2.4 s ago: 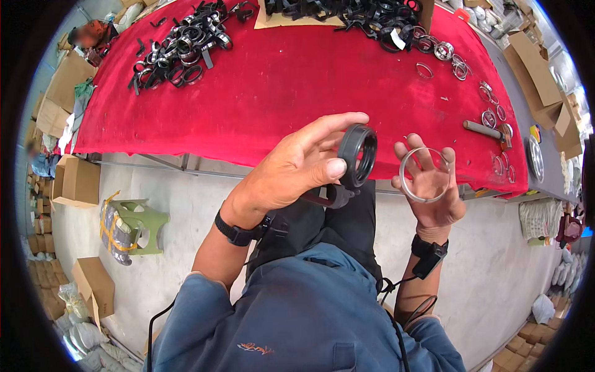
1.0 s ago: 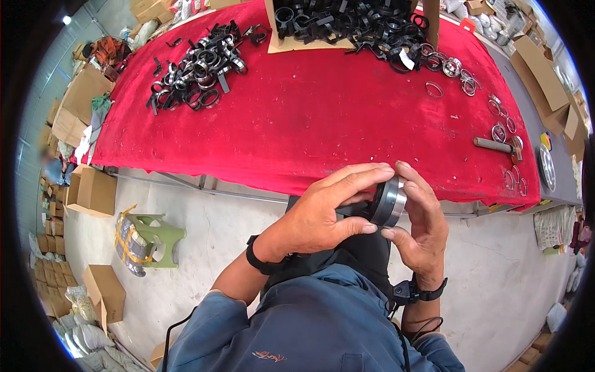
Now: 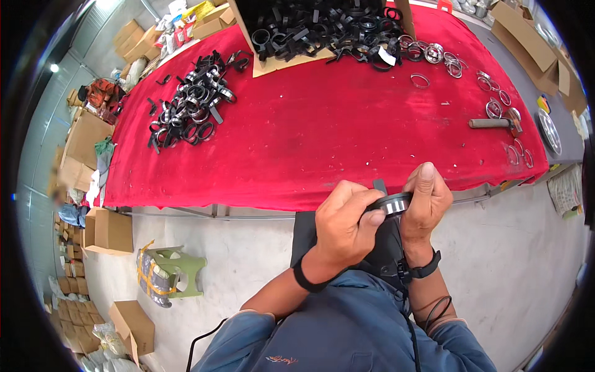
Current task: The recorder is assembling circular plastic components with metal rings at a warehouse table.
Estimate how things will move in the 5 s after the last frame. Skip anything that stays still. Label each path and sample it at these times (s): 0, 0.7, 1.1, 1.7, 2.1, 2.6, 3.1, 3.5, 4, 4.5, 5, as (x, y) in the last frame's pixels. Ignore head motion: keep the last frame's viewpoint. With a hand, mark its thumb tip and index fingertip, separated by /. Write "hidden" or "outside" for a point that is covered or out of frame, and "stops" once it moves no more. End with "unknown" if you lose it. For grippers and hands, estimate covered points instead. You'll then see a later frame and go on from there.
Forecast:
black plastic ring with handle: (389, 204) (397, 191) (314, 153) hidden hidden hidden hidden hidden hidden hidden hidden
shiny metal ring: (393, 206) (399, 191) (315, 149) hidden hidden hidden hidden hidden hidden hidden hidden
bunch of black plastic rings: hidden hidden hidden (289, 31) (289, 30) (280, 33) (338, 58) (356, 74) stops
bunch of shiny metal rings: (437, 56) (437, 56) (437, 56) (437, 56) (437, 56) (437, 56) (437, 56) (437, 56) (437, 56) (415, 67) (423, 91)
left hand: (390, 212)/(383, 192) (391, 190)/(383, 191) (299, 144)/(301, 147) (258, 77)/(246, 76) (276, 20)/(251, 14) (282, 23)/(266, 24) (340, 57)/(324, 45) (336, 105)/(331, 66) (324, 106)/(310, 91) (317, 106)/(314, 94) (320, 97)/(320, 90)
right hand: (428, 161)/(411, 189) (432, 152)/(411, 182) (428, 171)/(405, 186) (420, 153)/(406, 170) (414, 169)/(410, 186) (410, 166)/(406, 183) (406, 163)/(409, 178) (494, 89)/(506, 87) (482, 68)/(488, 77) (418, 65)/(424, 66) (425, 75)/(423, 70)

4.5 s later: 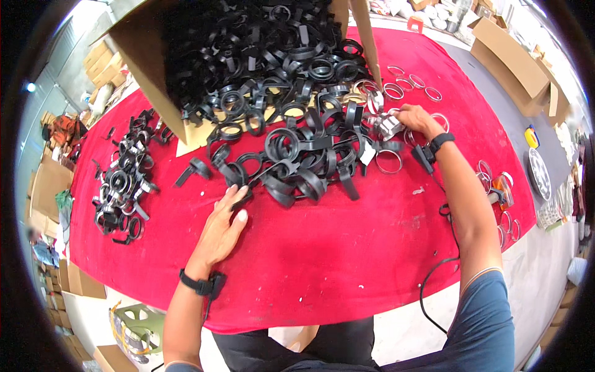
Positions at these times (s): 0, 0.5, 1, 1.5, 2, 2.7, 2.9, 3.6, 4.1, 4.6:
black plastic ring with handle: hidden hidden (215, 161) (241, 232) (268, 329) (256, 356) (259, 361) outside outside outside
shiny metal ring: hidden hidden hidden (435, 248) (435, 248) (437, 225) (438, 207) outside outside outside
shiny metal ring: hidden hidden (418, 128) (363, 223) (354, 255) stops
shiny metal ring: hidden hidden (418, 128) (363, 223) (354, 255) stops
bunch of shiny metal rings: (390, 126) (399, 169) (407, 175) stops
left hand: (248, 211)/(247, 187) (252, 198)/(257, 178) (200, 157)/(226, 145) (188, 209)/(209, 214) (218, 314)/(249, 290) (247, 363)/(258, 333) (250, 371)/(260, 337) outside/(287, 370) outside outside
right hand: (394, 117)/(402, 115) (404, 139)/(401, 131) (429, 127)/(428, 125) (366, 219)/(371, 205) (267, 348)/(272, 313) (429, 212)/(434, 199) (436, 200)/(440, 196) (337, 349)/(322, 336) outside/(296, 341) outside/(333, 357)

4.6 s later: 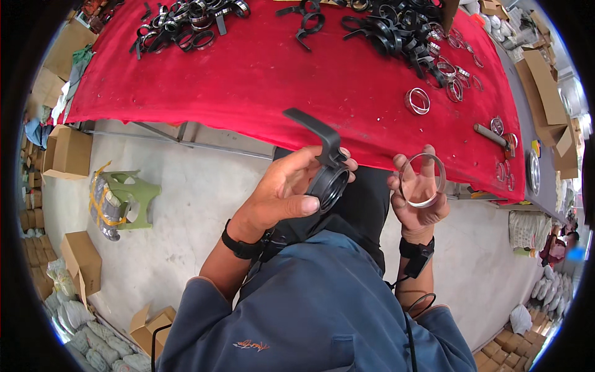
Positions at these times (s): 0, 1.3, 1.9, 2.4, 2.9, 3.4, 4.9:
black plastic ring with handle: (328, 184) (346, 167) (357, 176) (356, 179) (361, 178) (359, 181) (388, 185)
shiny metal ring: (422, 180) (407, 173) (369, 176) (368, 180) (375, 180) (366, 177) (396, 189)
left hand: (319, 206)/(342, 152) (348, 185)/(347, 135) (352, 207)/(355, 145) (350, 213)/(359, 149) (350, 206)/(365, 148) (341, 190)/(355, 156) (385, 165)/(367, 182)
right hand: (448, 199)/(425, 142) (442, 173)/(404, 140) (359, 200)/(379, 149) (352, 208)/(374, 152) (354, 200)/(376, 155) (382, 174)/(372, 160) (417, 154)/(391, 182)

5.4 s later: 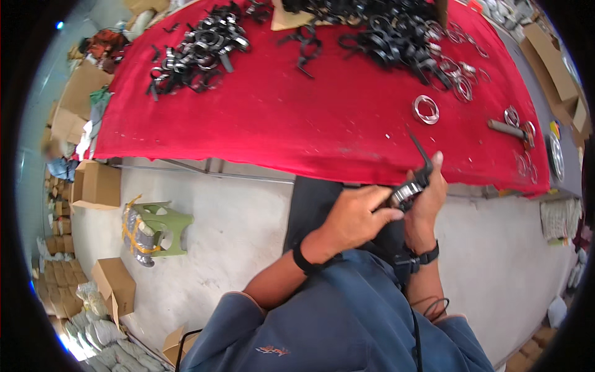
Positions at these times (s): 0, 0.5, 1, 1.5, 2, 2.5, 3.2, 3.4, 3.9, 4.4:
black plastic ring with handle: (407, 193) (300, 97) hidden hidden hidden hidden hidden hidden hidden hidden
shiny metal ring: (405, 193) (297, 98) hidden hidden hidden hidden hidden hidden hidden hidden
black plastic ring with handle: (310, 50) (310, 50) (310, 50) (356, 88) (368, 90) stops
shiny metal ring: (426, 110) (426, 110) (426, 110) (428, 111) (411, 127) (399, 116) (406, 142) (412, 149) (423, 153) (415, 155)
shiny metal ring: (426, 110) (426, 110) (426, 110) (426, 111) (413, 126) (448, 118) (450, 112) stops
left hand: (399, 215)/(393, 197) (295, 112)/(290, 106) (298, 51)/(280, 43) (353, 98)/(349, 84) (405, 150)/(417, 98) (403, 135)/(397, 88) (399, 165)/(400, 116) (406, 170)/(409, 123) (407, 177)/(421, 131) (409, 180)/(412, 169)
right hand: (444, 154)/(422, 175) (451, 162)/(426, 167) (448, 166)/(427, 176) (418, 123)/(437, 94) (419, 131)/(413, 105) (448, 121)/(456, 110) (425, 144)/(412, 135) (426, 150)/(410, 140) (432, 153)/(408, 135) (438, 155)/(417, 147)

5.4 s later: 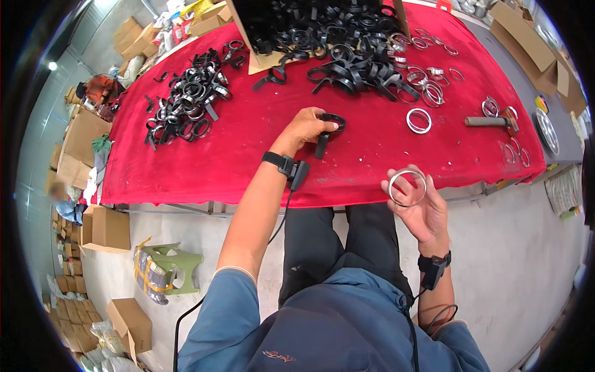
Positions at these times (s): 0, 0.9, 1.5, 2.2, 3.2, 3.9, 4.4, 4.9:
black plastic ring with handle: (331, 125) (342, 172) (351, 198) (344, 217) (355, 217) (362, 219) (364, 221) (363, 209)
shiny metal ring: (406, 188) (411, 203) (408, 205) (418, 210) (387, 214) (376, 216) (369, 220) (367, 201)
left hand: (338, 126)/(332, 119) (316, 162)/(335, 140) (326, 196)/(345, 153) (342, 251)/(347, 177) (360, 256)/(353, 179) (362, 249)/(361, 185) (355, 257)/(368, 182) (355, 192)/(349, 199)
right hand: (432, 177)/(407, 163) (443, 192)/(418, 167) (438, 212)/(409, 167) (440, 231)/(428, 178) (391, 253)/(399, 196) (373, 249)/(381, 200) (410, 193)/(388, 182) (386, 187)/(378, 196)

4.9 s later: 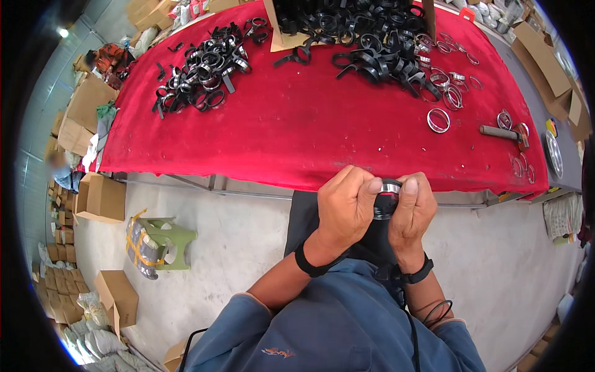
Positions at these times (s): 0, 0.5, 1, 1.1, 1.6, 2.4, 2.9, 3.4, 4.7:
black plastic ring with handle: (386, 196) (391, 208) (366, 188) (339, 162) hidden hidden hidden hidden hidden
shiny metal ring: (389, 189) (392, 204) (366, 188) (339, 160) hidden hidden hidden hidden hidden
shiny metal ring: (438, 120) (438, 120) (438, 120) (438, 120) (438, 120) (436, 123) (388, 133) (416, 141) (389, 162)
shiny metal ring: hidden hidden hidden hidden hidden (433, 125) (382, 134) (398, 138) (370, 97)
black plastic ring with handle: (300, 55) (300, 55) (300, 55) (300, 55) (300, 55) (309, 81) (312, 86) (312, 86) (342, 153)
left hand: (381, 177)/(370, 185) (385, 188)/(375, 201) (362, 176)/(354, 174) (332, 149)/(328, 155) (249, 55)/(243, 54) (304, 93)/(303, 77) (388, 155)/(394, 111) (392, 149)/(399, 117) (325, 130)/(340, 148)
right hand: (410, 177)/(398, 186) (409, 170)/(404, 195) (414, 155)/(389, 170) (424, 155)/(399, 164) (427, 152)/(410, 160) (426, 129)/(442, 111) (397, 129)/(385, 123) (415, 136)/(417, 133) (422, 149)/(377, 133)

